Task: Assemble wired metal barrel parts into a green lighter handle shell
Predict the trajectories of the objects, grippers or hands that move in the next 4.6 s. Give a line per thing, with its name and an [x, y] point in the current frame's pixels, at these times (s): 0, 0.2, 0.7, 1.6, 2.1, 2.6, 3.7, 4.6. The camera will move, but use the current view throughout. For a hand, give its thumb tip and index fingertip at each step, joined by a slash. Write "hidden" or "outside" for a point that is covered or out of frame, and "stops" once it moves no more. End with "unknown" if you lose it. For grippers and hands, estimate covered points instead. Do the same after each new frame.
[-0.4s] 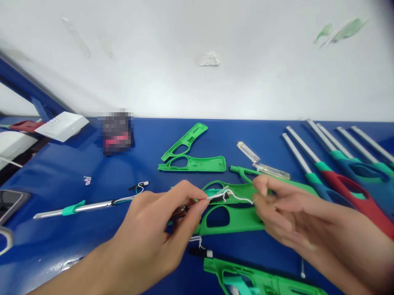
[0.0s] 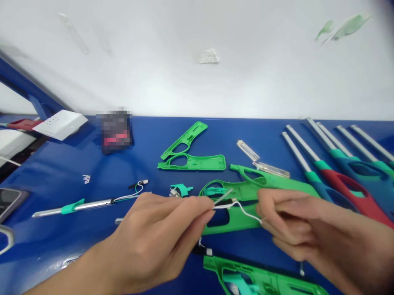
metal lighter barrel with white wires and igniter: [182, 213] [181, 215] [184, 221] [194, 214] [187, 220] [184, 219] [179, 222] [178, 226]
left hand: [199, 214]/[209, 210] [204, 218]/[215, 214] [199, 220]/[212, 227] [203, 213]/[215, 208] [222, 217]/[243, 207] [218, 211]/[240, 210] [215, 217]/[223, 219] [212, 214]/[227, 215]
right hand: [266, 197]/[281, 234] [241, 211]/[231, 209] [233, 222]/[227, 229] [229, 217]/[229, 235] [229, 217]/[243, 245] [229, 219]/[235, 244] [233, 224]/[219, 228] [236, 223]/[224, 235]

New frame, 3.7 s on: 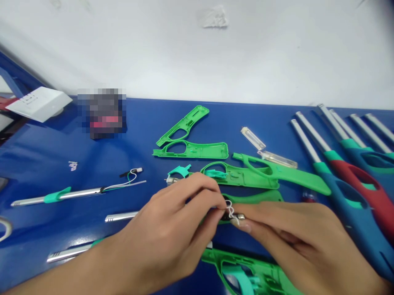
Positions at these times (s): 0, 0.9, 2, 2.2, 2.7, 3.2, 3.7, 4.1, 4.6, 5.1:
left hand: [215, 209]/[225, 211] [212, 206]/[230, 207] [215, 213]/[233, 211] [220, 212]/[231, 216] [219, 219]/[236, 222] [224, 218]/[238, 220] [221, 212]/[238, 211] [217, 210]/[237, 208] [214, 216]/[232, 216] [216, 213]/[233, 216]
right hand: [234, 217]/[219, 221] [238, 216]/[224, 228] [241, 220]/[231, 237] [237, 224]/[217, 226] [237, 220]/[229, 233] [228, 222]/[230, 244] [272, 191]/[250, 182] [260, 193]/[260, 178] [251, 206]/[250, 225] [242, 206]/[238, 212]

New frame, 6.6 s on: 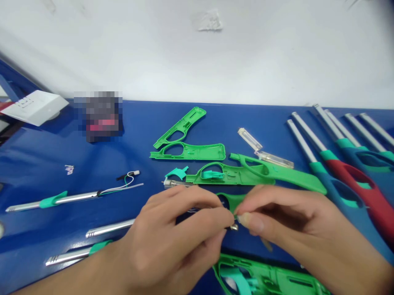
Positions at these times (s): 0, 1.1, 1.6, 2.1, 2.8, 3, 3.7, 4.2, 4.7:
right hand: [227, 222]/[235, 223] [229, 219]/[227, 224] [228, 220]/[229, 223] [228, 217]/[230, 221] [229, 220]/[234, 222] [230, 217]/[233, 223] [232, 217]/[230, 213] [234, 220]/[225, 214] [233, 216]/[233, 227]

